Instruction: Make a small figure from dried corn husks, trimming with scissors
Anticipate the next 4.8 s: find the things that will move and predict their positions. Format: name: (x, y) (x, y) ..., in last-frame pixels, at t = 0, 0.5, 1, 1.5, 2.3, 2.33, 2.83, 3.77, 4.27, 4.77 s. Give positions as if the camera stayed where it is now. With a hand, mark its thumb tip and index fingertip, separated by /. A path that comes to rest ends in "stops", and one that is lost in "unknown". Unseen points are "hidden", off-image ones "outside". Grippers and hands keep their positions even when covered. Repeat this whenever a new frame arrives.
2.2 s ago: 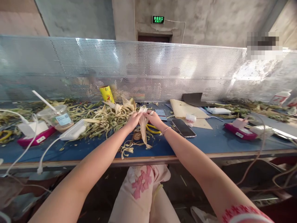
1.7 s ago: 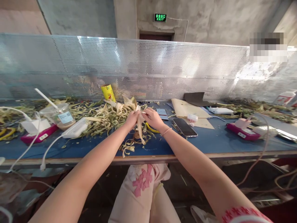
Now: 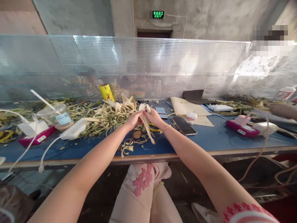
pale corn husk figure: (144, 118) (144, 119) (143, 120) (141, 118) (139, 116) (140, 114) (140, 114) (140, 116) (141, 117) (140, 119)
right hand: (143, 112)/(145, 114) (143, 112)/(146, 115) (143, 112)/(146, 115) (141, 114)/(140, 115) (139, 118)/(140, 115) (139, 118)/(140, 115) (141, 115)/(142, 118) (143, 114)/(142, 117) (141, 112)/(140, 115) (145, 115)/(144, 116)

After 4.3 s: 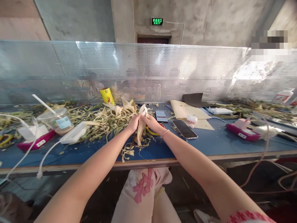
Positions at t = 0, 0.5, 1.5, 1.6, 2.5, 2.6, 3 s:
left hand: (140, 114)/(143, 117) (141, 114)/(142, 117) (145, 120)/(144, 116) (145, 120)/(144, 116) (142, 117)/(140, 115) stops
right hand: (141, 116)/(140, 118) (145, 119)/(145, 120) (144, 115)/(147, 116) (144, 115)/(148, 115) (148, 115)/(150, 117) (149, 115)/(150, 118) (144, 118)/(146, 120)

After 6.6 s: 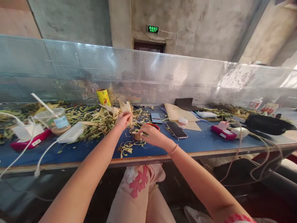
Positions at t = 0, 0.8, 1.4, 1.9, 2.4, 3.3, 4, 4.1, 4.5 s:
pale corn husk figure: (127, 111) (129, 113) (136, 115) (126, 108) (129, 109) (118, 107) (111, 107) stops
left hand: (132, 113)/(129, 114) (134, 113)/(130, 114) (136, 117)/(134, 116) (125, 109)/(123, 109) (129, 110)/(127, 110) (119, 108)/(117, 108) (113, 107)/(111, 108) stops
right hand: (143, 134)/(139, 134) (139, 132)/(140, 132) (144, 118)/(143, 118) (152, 118)/(155, 118) (138, 121)/(136, 122) (145, 113)/(147, 118) (149, 112)/(149, 117) (148, 113)/(148, 118) (148, 115)/(148, 119)

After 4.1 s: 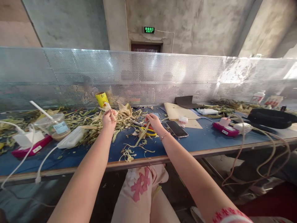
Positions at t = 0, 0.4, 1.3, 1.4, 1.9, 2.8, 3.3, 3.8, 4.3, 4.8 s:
pale corn husk figure: (109, 110) (109, 108) (110, 109) (110, 109) (111, 109) (112, 108) (112, 108) (115, 108) (127, 110) (129, 111)
long greenish husk strip: (143, 134) (141, 139) (143, 146) (143, 146) (143, 146) hidden hidden hidden hidden hidden
left hand: (111, 110)/(109, 112) (113, 110)/(111, 112) (113, 111)/(111, 112) (113, 111)/(111, 111) (114, 111)/(113, 112) (115, 111)/(113, 112) (115, 111)/(113, 112) (116, 110)/(114, 111) (126, 113)/(124, 113) (129, 115)/(126, 115)
right hand: (146, 114)/(147, 119) (146, 116)/(147, 120) (140, 122)/(140, 125) (148, 117)/(146, 117) (117, 167)/(116, 152) unknown

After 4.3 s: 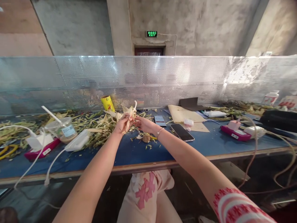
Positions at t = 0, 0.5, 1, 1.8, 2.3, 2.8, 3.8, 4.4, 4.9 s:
pale corn husk figure: (132, 113) (133, 114) (134, 114) (128, 112) (123, 112) (123, 112) (124, 112) (124, 112) (120, 112)
left hand: (131, 116)/(128, 116) (134, 118)/(131, 118) (134, 117)/(131, 118) (129, 115)/(126, 115) (124, 116)/(122, 116) (124, 116)/(122, 116) (125, 116)/(123, 116) (125, 115)/(123, 116) (122, 115)/(120, 117)
right hand: (136, 117)/(134, 120) (148, 113)/(148, 114) (151, 113)/(152, 115) (154, 117)/(151, 116) (152, 127)/(152, 130) (152, 130)/(151, 131) (151, 128)/(149, 129) (153, 121)/(151, 121) (153, 118)/(151, 118)

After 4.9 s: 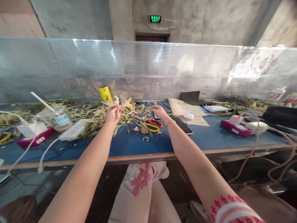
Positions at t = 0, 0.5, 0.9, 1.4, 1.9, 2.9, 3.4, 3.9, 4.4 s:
pale corn husk figure: (116, 103) (116, 103) (116, 103) (117, 102) (124, 103) (140, 107) (141, 111) (139, 110) (137, 108)
left hand: (119, 106)/(116, 107) (119, 106)/(117, 107) (119, 106)/(117, 107) (119, 106)/(117, 106) (128, 108)/(123, 108) (140, 117)/(139, 115) (142, 115)/(140, 116) (136, 109)/(134, 111) (134, 108)/(132, 110)
right hand: (151, 110)/(149, 110) (150, 110)/(149, 112) (147, 112)/(146, 111) (152, 106)/(151, 108) (150, 109)/(149, 111) (141, 112)/(138, 115) (141, 112)/(137, 111) (143, 114)/(141, 118) (144, 113)/(144, 113)

